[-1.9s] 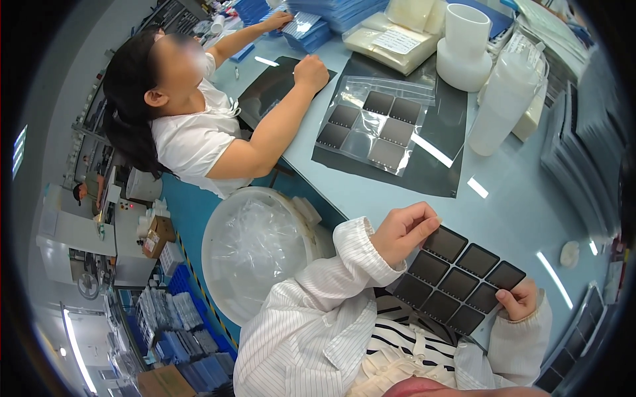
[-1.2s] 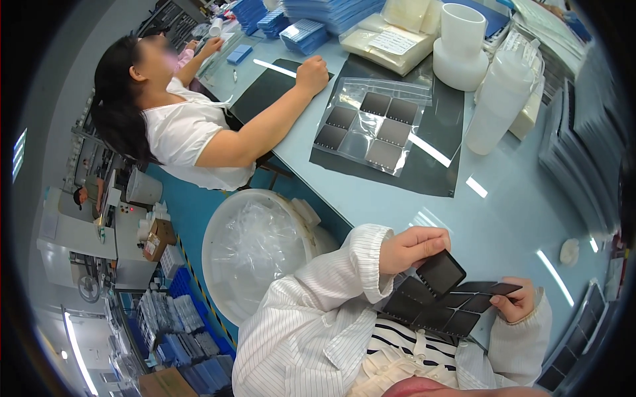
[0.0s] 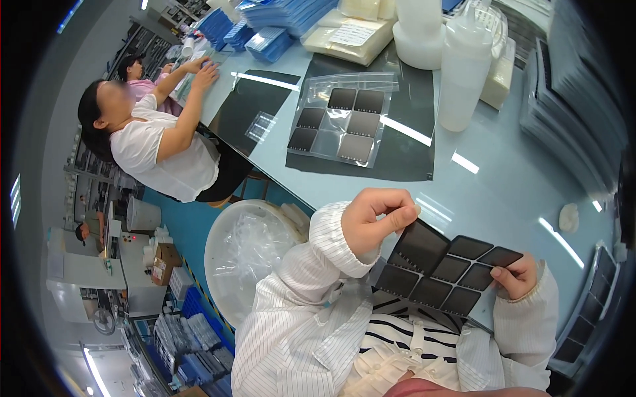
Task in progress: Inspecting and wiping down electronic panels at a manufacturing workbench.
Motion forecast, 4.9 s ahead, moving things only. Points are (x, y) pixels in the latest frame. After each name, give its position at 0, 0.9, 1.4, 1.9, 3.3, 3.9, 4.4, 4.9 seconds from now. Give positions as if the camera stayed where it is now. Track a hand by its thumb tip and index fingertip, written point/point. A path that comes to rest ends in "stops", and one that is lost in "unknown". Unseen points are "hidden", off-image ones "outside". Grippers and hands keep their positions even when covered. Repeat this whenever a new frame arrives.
clear film sheet of black panels: (441, 282) (447, 272) (449, 267) (445, 271) (451, 267) stops
small black panel: (422, 246) (435, 224) (435, 213) (431, 214) (382, 214) (374, 211) (372, 215) (370, 215)
small black panel: (431, 292) (438, 284) (440, 279) (435, 282) (438, 284) (442, 280) stops
left hand: (414, 211)/(404, 227) (432, 193)/(434, 181) (443, 234)/(458, 196) (447, 219)/(463, 204) (407, 215)/(413, 198) (394, 209)/(395, 178) (389, 211)/(391, 179) (388, 210)/(388, 179)
right hand: (495, 271)/(494, 279) (503, 265)/(503, 282) (505, 261)/(501, 270) (501, 264)/(500, 277) (505, 270)/(499, 281) (495, 278)/(494, 286) stops

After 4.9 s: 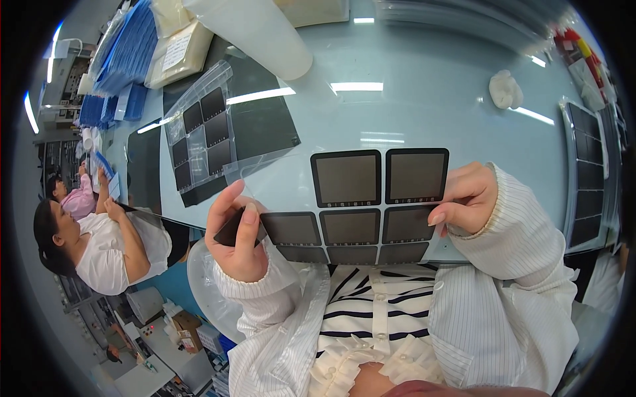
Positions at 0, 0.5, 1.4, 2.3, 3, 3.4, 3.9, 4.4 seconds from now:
clear film sheet of black panels: (351, 228) (384, 214) (410, 206) (420, 212) (416, 201) (423, 193) (419, 174) (428, 184)
small black panel: (236, 228) (264, 231) (283, 256) (302, 246) (302, 233) (293, 226) hidden hidden
small black panel: hidden (344, 260) (346, 266) (359, 256) (360, 244) (367, 232) (373, 207) (381, 220)
small black panel: (354, 254) (388, 238) (409, 232) (416, 230) (415, 213) (422, 199) (418, 174) (427, 184)
left hand: (252, 212)/(235, 181) (271, 223)/(270, 182) (317, 247)/(314, 222) (329, 242)/(328, 215) (324, 228)/(329, 202) (307, 216)/(312, 193) (136, 117)/(126, 110) (126, 115)/(123, 116)
right hand: (430, 219)/(432, 220) (465, 171)/(460, 188) (513, 152)/(489, 152) (517, 159)/(498, 162) (508, 142)/(489, 143) (509, 136)/(490, 137) (483, 108)/(473, 125) (493, 121)/(487, 144)

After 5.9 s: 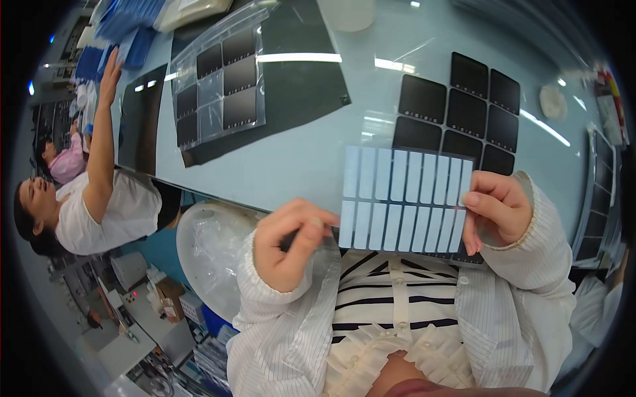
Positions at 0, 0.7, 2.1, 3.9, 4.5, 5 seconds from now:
clear film sheet of black panels: (462, 149) (462, 149) (462, 149) (462, 149) (467, 157) (478, 184)
small black panel: (291, 240) (298, 253) (136, 103) (341, 239) (332, 196) (359, 154)
small black panel: hidden hidden (407, 189) (407, 189) (416, 190) (412, 217)
small black panel: (462, 146) (462, 146) (462, 146) (462, 146) (467, 157) (480, 188)
blue sheet of pale strips: (405, 199) (409, 212) (133, 72) (136, 115) stops
left hand: (313, 222)/(323, 220) (332, 247)/(336, 248) (119, 85)/(126, 89) (370, 241)/(371, 181) (358, 180)/(363, 135) (398, 147)/(394, 125)
right hand: (470, 192)/(456, 205) (477, 202)/(456, 210) (460, 207)/(442, 195) (506, 120)/(527, 82) (506, 75)/(513, 65) (564, 127)/(552, 101)

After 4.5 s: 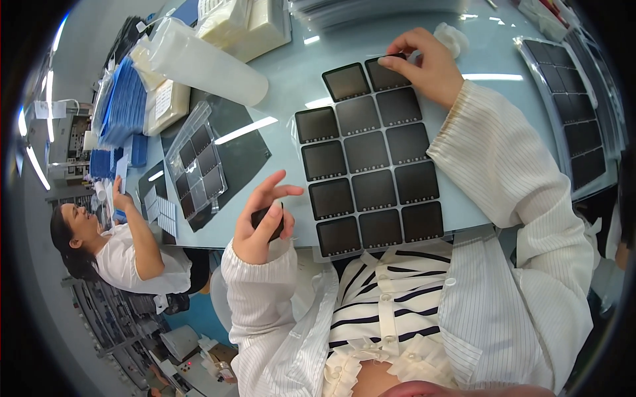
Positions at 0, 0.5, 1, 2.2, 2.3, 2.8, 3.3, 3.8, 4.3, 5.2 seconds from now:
clear film sheet of black panels: (366, 153) (368, 171) (332, 228) (341, 185) (342, 187) (333, 185) (321, 154) (322, 137) (316, 158) (342, 121)
small black panel: (266, 220) (267, 187) (239, 248) (256, 243) (257, 244) (249, 239) (229, 217) (233, 215) (231, 211) (237, 221)
small black panel: (331, 198) (338, 220) (324, 277) hidden hidden hidden (287, 230) (292, 210) (284, 211) (298, 182)
small black panel: (366, 153) (370, 174) (347, 247) (349, 214) (350, 219) (341, 216) (326, 185) (327, 153) (317, 158) (342, 120)
left hand: (275, 205)/(281, 173) (290, 173)/(292, 158) (252, 235)/(217, 198) (276, 238)/(256, 192) (281, 238)/(259, 190) (272, 233)/(241, 186) (251, 204)/(225, 163) (261, 207)/(235, 159) (252, 197)/(237, 164) (266, 208)/(249, 171)
right hand: (387, 62)/(391, 48) (417, 70)/(405, 56) (398, 184)/(401, 186) (437, 119)/(421, 120) (433, 121)/(416, 119) (417, 116)/(399, 114) (390, 75)/(375, 75) (408, 48)/(392, 37) (349, 148)/(336, 124) (390, 115)/(370, 90)

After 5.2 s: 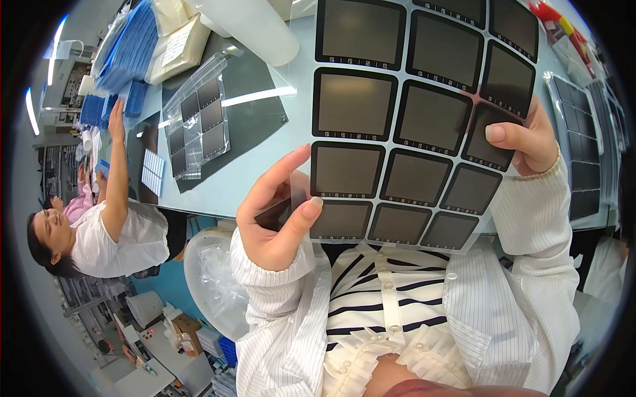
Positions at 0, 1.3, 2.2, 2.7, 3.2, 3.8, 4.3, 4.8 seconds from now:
clear film sheet of black panels: (432, 119) (411, 168) (395, 145) (371, 161) (414, 192) (427, 208) (446, 231) (447, 229)
small black panel: (275, 214) (315, 203) (288, 191) (317, 206) (369, 193) (343, 200) (294, 263) (330, 244)
small black panel: (347, 170) (356, 215) (290, 185) (318, 202) (370, 189) (347, 202) (284, 255) (327, 240)
small black panel: (432, 118) (421, 146) (395, 145) (370, 158) (394, 184) (357, 212) (283, 227) (324, 230)
left hand: (318, 203)/(300, 149) (345, 217)/(349, 208) (297, 184)/(286, 139) (337, 186)/(321, 151) (417, 201)/(372, 179) (337, 221)/(344, 205) (247, 238)/(267, 181) (334, 221)/(352, 198)
right hand: (490, 135)/(468, 97) (462, 126)/(446, 103) (453, 145)/(439, 118) (430, 160)/(413, 143) (446, 207)/(428, 184) (458, 226)/(434, 194) (497, 230)/(472, 167) (507, 239)/(496, 176)

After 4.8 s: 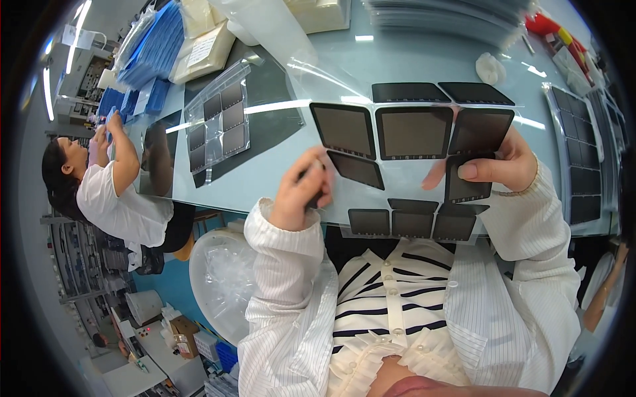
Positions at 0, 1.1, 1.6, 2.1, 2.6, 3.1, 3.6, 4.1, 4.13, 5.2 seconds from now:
clear film sheet of black panels: (409, 169) (421, 123) (383, 115) (375, 95) (406, 92) (428, 92) (447, 87) (433, 83) (434, 83) (453, 103)
small black panel: (311, 194) (313, 205) (266, 222) (257, 223) (264, 214) (294, 218) (314, 218) (306, 208) (305, 208) (319, 231)
small black panel: (309, 190) (314, 203) (268, 220) (255, 220) (262, 211) (296, 216) (316, 216) (308, 206) (306, 206) (320, 230)
small black panel: (307, 181) (316, 200) (270, 217) (253, 216) (261, 207) (298, 213) (317, 213) (309, 203) (308, 203) (322, 227)
left hand: (314, 168)/(332, 158) (329, 201)/(334, 204) (284, 214)/(287, 223) (270, 207)/(281, 213) (280, 196)/(282, 209) (320, 204)/(311, 220) (346, 206)/(338, 216) (332, 194)/(333, 214) (332, 193)/(333, 215) (351, 212)/(349, 217)
right hand: (468, 172)/(437, 110) (496, 76)/(491, 47) (484, 53)/(475, 16) (478, 11)/outside outside outside unknown

